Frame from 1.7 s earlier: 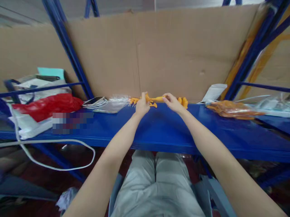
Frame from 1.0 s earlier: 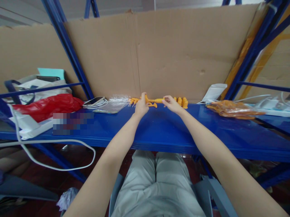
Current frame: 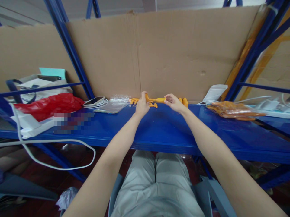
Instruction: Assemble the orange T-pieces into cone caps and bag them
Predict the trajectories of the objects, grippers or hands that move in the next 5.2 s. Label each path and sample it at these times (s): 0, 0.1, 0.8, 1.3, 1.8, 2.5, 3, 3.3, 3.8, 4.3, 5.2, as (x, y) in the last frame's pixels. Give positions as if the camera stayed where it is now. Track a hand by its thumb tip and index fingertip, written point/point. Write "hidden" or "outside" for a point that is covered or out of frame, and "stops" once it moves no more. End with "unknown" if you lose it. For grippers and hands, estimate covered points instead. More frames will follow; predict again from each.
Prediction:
orange cone cap: (161, 100) (161, 100) (161, 100) (161, 102) (163, 101) (179, 101) (178, 106) (178, 106) stops
orange T-piece with spring: (149, 99) (149, 99) (149, 99) (148, 102) (149, 102) (147, 103) (147, 103) (152, 105) (156, 106) (163, 104) (162, 103)
left hand: (146, 103)/(147, 93) (147, 103)/(147, 93) (148, 102)/(148, 92) (148, 106)/(148, 97) (149, 107)/(148, 98) (147, 108)/(146, 99) (148, 108)/(147, 100) (150, 108)/(151, 99) (152, 108)/(156, 101) (161, 114)/(161, 110) (156, 116)/(158, 113)
right hand: (163, 102)/(165, 99) (163, 101)/(165, 98) (162, 98)/(164, 101) (162, 105)/(162, 101) (167, 101)/(161, 99) (178, 103)/(180, 100) (175, 100)/(176, 103) unknown

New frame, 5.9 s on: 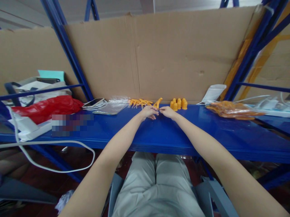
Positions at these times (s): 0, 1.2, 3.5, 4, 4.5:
orange T-piece with spring: (158, 103) (152, 106) stops
clear plastic bag with colorful header: (233, 109) (233, 109) (229, 109) (237, 105) (246, 99)
bunch of orange plastic parts: (230, 108) (230, 108) (228, 109) (235, 104) (244, 99)
left hand: (159, 114)/(158, 110) (150, 101)/(151, 102) (146, 105)/(146, 101) stops
right hand: (159, 112)/(156, 113) (159, 116)/(157, 112) (239, 110)/(244, 111) unknown

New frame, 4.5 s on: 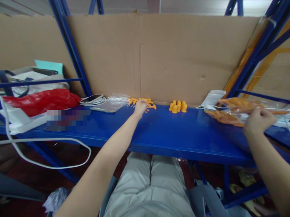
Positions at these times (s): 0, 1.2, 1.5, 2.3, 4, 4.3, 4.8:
clear plastic bag with colorful header: (245, 107) (160, 115) (158, 115) (152, 116) (152, 124) (149, 122) (148, 124)
bunch of orange plastic parts: (242, 107) (160, 117) (158, 117) (153, 117) (153, 123) (150, 121) (150, 122)
left hand: (146, 106)/(147, 101) (156, 113)/(158, 114) (155, 113)/(156, 113) (149, 111)/(150, 112) (162, 109)/(161, 112) (154, 109)/(151, 111) (145, 121)/(144, 118)
right hand: (254, 112)/(252, 114) (162, 111)/(168, 116) (163, 112)/(165, 113) (165, 111)/(164, 114) (163, 115)/(161, 114) stops

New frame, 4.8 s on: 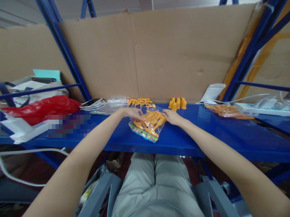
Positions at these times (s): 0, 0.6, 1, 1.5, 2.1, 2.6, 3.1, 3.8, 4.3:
clear plastic bag with colorful header: (149, 124) (149, 118) (148, 115) (153, 112) (153, 111) (152, 109) (155, 100) (157, 92) (157, 92)
bunch of orange plastic parts: (150, 122) (148, 117) (148, 115) (153, 112) (152, 111) (152, 108) (153, 104) (156, 105) (156, 108)
left hand: (145, 121)/(144, 118) (146, 115)/(141, 112) (147, 112)/(143, 111) (148, 119)/(149, 107) (146, 116)/(144, 108) (145, 112)/(144, 104) (144, 90)/(144, 85) (143, 79)/(140, 77) (148, 78)/(146, 78)
right hand: (163, 113)/(162, 113) (155, 121)/(152, 113) (155, 121)/(152, 114) (162, 116)/(168, 117) (166, 116)/(167, 119) (166, 106)/(165, 105) (168, 89)/(165, 87) (166, 70)/(170, 72) (162, 70)/(168, 73)

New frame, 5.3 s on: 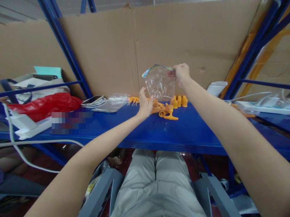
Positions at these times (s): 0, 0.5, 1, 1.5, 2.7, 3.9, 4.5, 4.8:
clear plastic bag with colorful header: (160, 82) (165, 51) (162, 79) (150, 93) (158, 99) (156, 101) stops
left hand: (154, 94)/(148, 86) (165, 116)/(171, 107) (160, 106)/(163, 105) (143, 94)/(144, 97) (148, 98)/(149, 101) (144, 98)/(144, 101) (143, 100)/(143, 100) (143, 97)/(143, 99)
right hand: (174, 67)/(176, 65) (195, 35)/(195, 33) (182, 58)/(187, 63) (165, 101)/(169, 101) unknown

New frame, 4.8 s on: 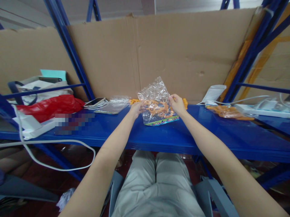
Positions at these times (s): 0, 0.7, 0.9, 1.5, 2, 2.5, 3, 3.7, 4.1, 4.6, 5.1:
clear plastic bag with colorful header: (157, 103) (157, 106) (155, 105) (148, 97) (150, 101) (151, 104) (148, 103) (155, 105) (156, 112) (159, 101) (166, 95)
left hand: (144, 99)/(144, 102) (141, 100)/(141, 101) (138, 99)/(139, 101) (131, 99)/(134, 99) (130, 95)/(131, 100) (129, 93)/(131, 101) (128, 96)/(128, 100) (134, 98)/(133, 100) (139, 99)/(138, 100) (146, 97)/(148, 102) (155, 109)/(154, 110)
right hand: (169, 96)/(169, 100) (167, 97)/(170, 101) (165, 98)/(167, 103) (154, 109)/(158, 112) (156, 105)/(159, 107) (148, 114)/(149, 116) (148, 115)/(152, 117) (174, 90)/(163, 100) (163, 101)/(161, 106) (168, 95)/(168, 101) (177, 93)/(175, 97)

